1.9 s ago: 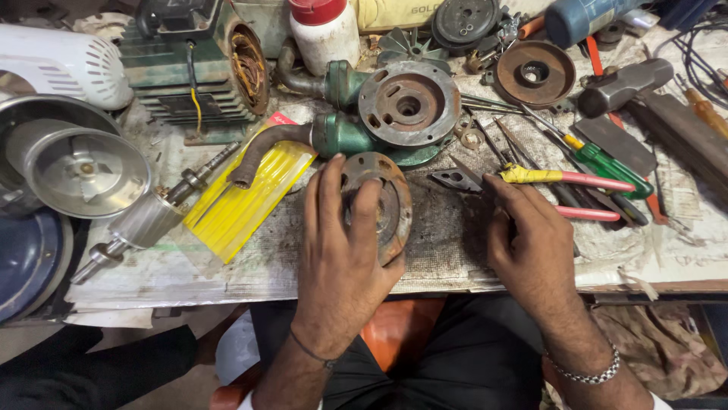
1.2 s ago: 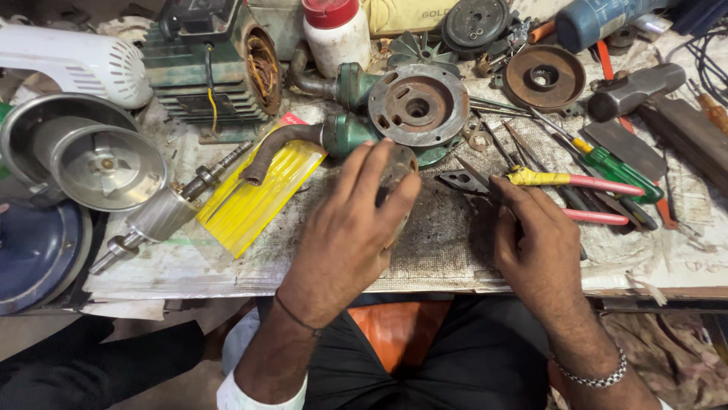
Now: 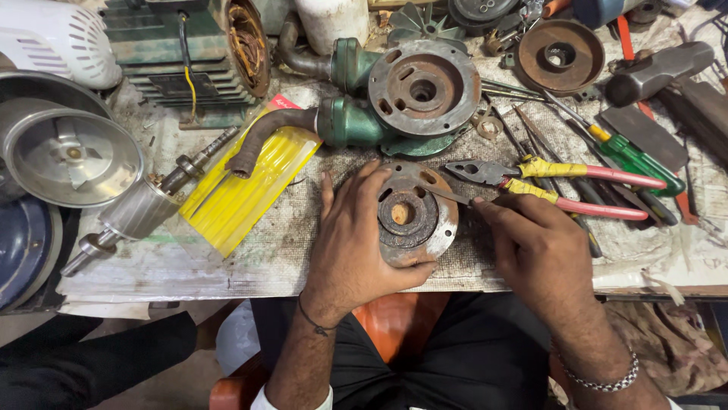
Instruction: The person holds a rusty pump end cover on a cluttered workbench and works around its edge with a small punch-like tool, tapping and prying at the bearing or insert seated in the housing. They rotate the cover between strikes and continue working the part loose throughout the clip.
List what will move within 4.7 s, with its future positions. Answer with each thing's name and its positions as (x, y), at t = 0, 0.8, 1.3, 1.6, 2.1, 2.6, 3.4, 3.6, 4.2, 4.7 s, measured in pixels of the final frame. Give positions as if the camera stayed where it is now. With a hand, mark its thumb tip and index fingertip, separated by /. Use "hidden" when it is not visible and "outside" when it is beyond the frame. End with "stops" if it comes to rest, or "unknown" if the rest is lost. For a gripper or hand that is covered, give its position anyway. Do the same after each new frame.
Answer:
rusty round pump end cover: (407, 214) (406, 213) (405, 212) (403, 213) (397, 164) (415, 128) (411, 121) (411, 120) (407, 133) (445, 205)
green pump housing with two bent pipes: (392, 100) (392, 100) (392, 100) (392, 100) (392, 100) (392, 100) (349, 105) (347, 107) (340, 112) (374, 166)
pliers with red and yellow handles: (535, 183) (535, 183) (535, 183) (535, 183) (535, 183) (535, 179) (658, 131) (619, 137) stops
small flat file with black and yellow handle: (464, 200) (462, 215) (487, 181) (502, 83) (446, 50) (508, 134) (495, 121) (467, 86) (478, 48) (512, 158)
left hand: (431, 266)/(385, 168) (432, 269)/(384, 166) (437, 271)/(382, 159) (440, 259)/(375, 160) (439, 227)/(349, 90) (454, 185)/(390, 69) (402, 209)/(339, 84) (398, 200)/(361, 127) (384, 171)/(356, 155) (405, 220)/(374, 195)
right hand: (497, 222)/(479, 203) (496, 243)/(478, 223) (511, 216)/(498, 177) (486, 109)/(513, 76) (448, 78)/(448, 93) (514, 211)/(520, 153) (520, 126)/(522, 111) (480, 98)/(462, 114) (490, 78)/(481, 139) (496, 206)/(490, 178)

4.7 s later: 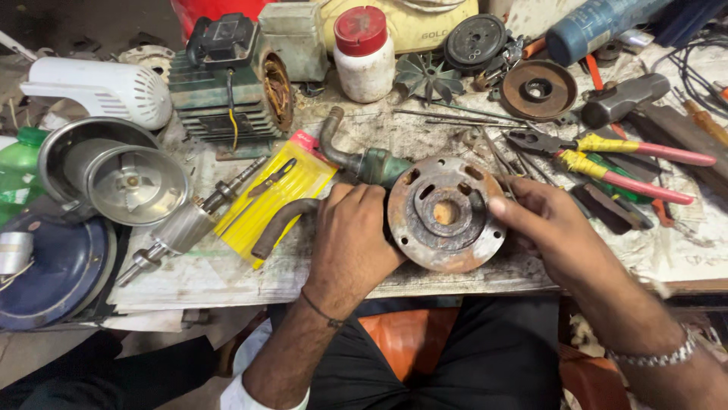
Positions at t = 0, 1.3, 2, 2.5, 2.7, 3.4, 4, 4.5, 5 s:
rusty round pump end cover: (446, 214) (421, 191) (432, 196) (436, 197) (435, 194) (443, 203) (443, 197) (434, 197) (432, 198)
green pump housing with two bent pipes: (384, 182) (373, 204) (377, 179) stops
small flat file with black and yellow handle: (500, 173) (499, 176) (509, 199) (498, 193) (474, 199) (483, 211) (473, 214) (474, 204) (478, 202)
left hand: (412, 228)/(385, 207) (432, 254)/(365, 129) (456, 267)/(369, 165) (469, 262)/(428, 104) (463, 247)/(421, 109) (451, 269)/(452, 129) (483, 267)/(447, 99) (474, 237)/(443, 126) (474, 235)/(446, 134)
right hand: (489, 213)/(484, 191) (478, 234)/(500, 154) (471, 247)/(507, 170) (526, 219)/(510, 189) (526, 254)/(496, 213) (529, 256)/(493, 216) (527, 255)/(493, 220) (524, 250)/(493, 217) (532, 255)/(497, 215)

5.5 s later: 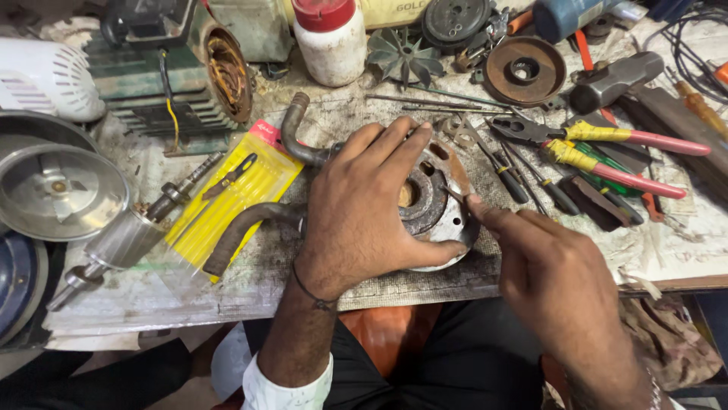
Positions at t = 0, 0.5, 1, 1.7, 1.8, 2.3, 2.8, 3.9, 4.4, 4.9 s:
small flat file with black and yellow handle: (461, 198) (461, 207) (462, 201) (463, 207) (469, 218) (477, 227) (472, 210) (449, 198) (439, 209) (444, 208)
right hand: (519, 253)/(483, 212) (518, 258)/(480, 219) (513, 252)/(480, 210) (523, 259)/(487, 221) (519, 261)/(480, 218) (531, 267)/(497, 228) (518, 251)/(477, 206) (498, 251)/(454, 199) (493, 263)/(454, 213) (505, 273)/(461, 222)

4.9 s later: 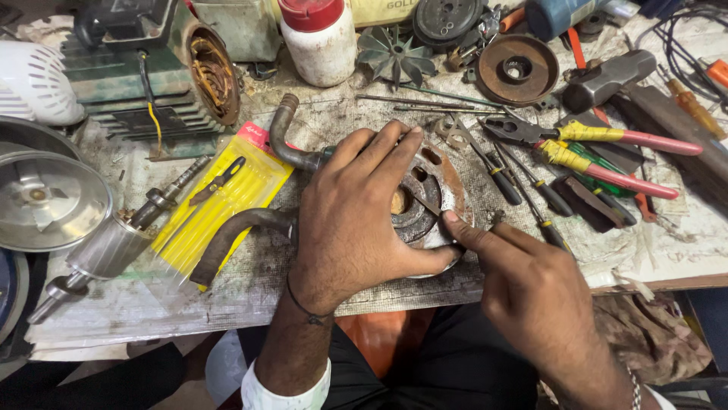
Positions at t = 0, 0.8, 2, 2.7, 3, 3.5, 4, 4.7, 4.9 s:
small flat file with black and yellow handle: (437, 212) (434, 206) (440, 215) (444, 199) (439, 206) (434, 205) (436, 199) (429, 225) (430, 205)
right hand: (498, 277)/(454, 226) (490, 266)/(449, 219) (493, 261)/(454, 214) (501, 261)/(459, 212) (491, 263)/(452, 216) (487, 265)/(448, 218) (487, 259)/(450, 216) (484, 263)/(444, 218) (483, 266)/(444, 219)

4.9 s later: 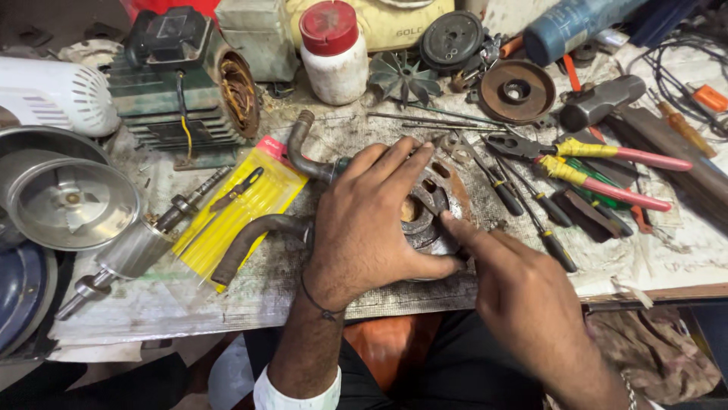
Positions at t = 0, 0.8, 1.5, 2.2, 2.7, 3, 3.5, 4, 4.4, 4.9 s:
small flat file with black and yellow handle: (437, 212) (446, 205) (432, 230) (447, 209) (450, 206) (452, 209) (451, 230) (436, 242) (454, 209) (486, 189)
left hand: (448, 263)/(424, 145) (454, 259)/(423, 142) (448, 268)/(426, 149) (450, 266)/(428, 147) (450, 265)/(429, 145) (450, 270)/(427, 147) (449, 267)/(427, 145) (435, 272)/(433, 155) stops
right hand: (487, 270)/(450, 224) (492, 261)/(455, 215) (484, 268)/(445, 227) (495, 268)/(459, 226) (490, 266)/(456, 220) (492, 271)/(458, 225) (491, 265)/(460, 221) (487, 278)/(449, 232) (499, 275)/(464, 227) (519, 243)/(499, 197)

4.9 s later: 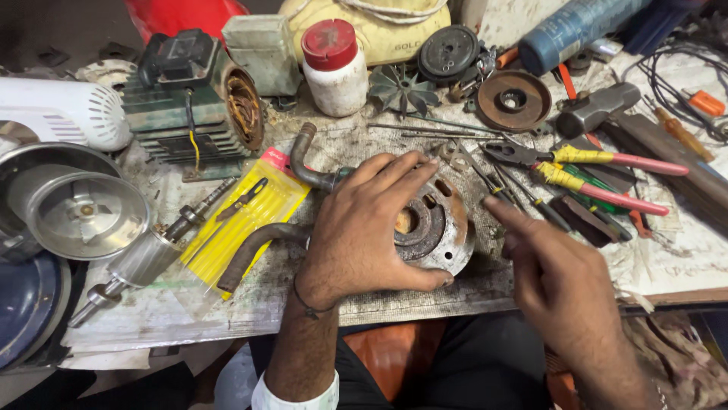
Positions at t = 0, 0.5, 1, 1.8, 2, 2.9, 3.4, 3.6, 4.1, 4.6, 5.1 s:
small flat file with black and yellow handle: (482, 196) (531, 186) (557, 193) hidden hidden (590, 218) stops
thin rusty needle file: (532, 198) hidden hidden (547, 209) (544, 210) (468, 243) (464, 243) (478, 265) (484, 265) (484, 254) (473, 253)
right hand: (516, 248)/(495, 203) (546, 217)/(533, 187) (566, 210)/(572, 199) (550, 231)/(555, 197) (553, 234)/(550, 196) (509, 296)/(479, 249) (503, 307)/(480, 253) (514, 322)/(487, 261) (510, 309)/(488, 258) (510, 300)/(490, 252) (502, 313)/(482, 263)

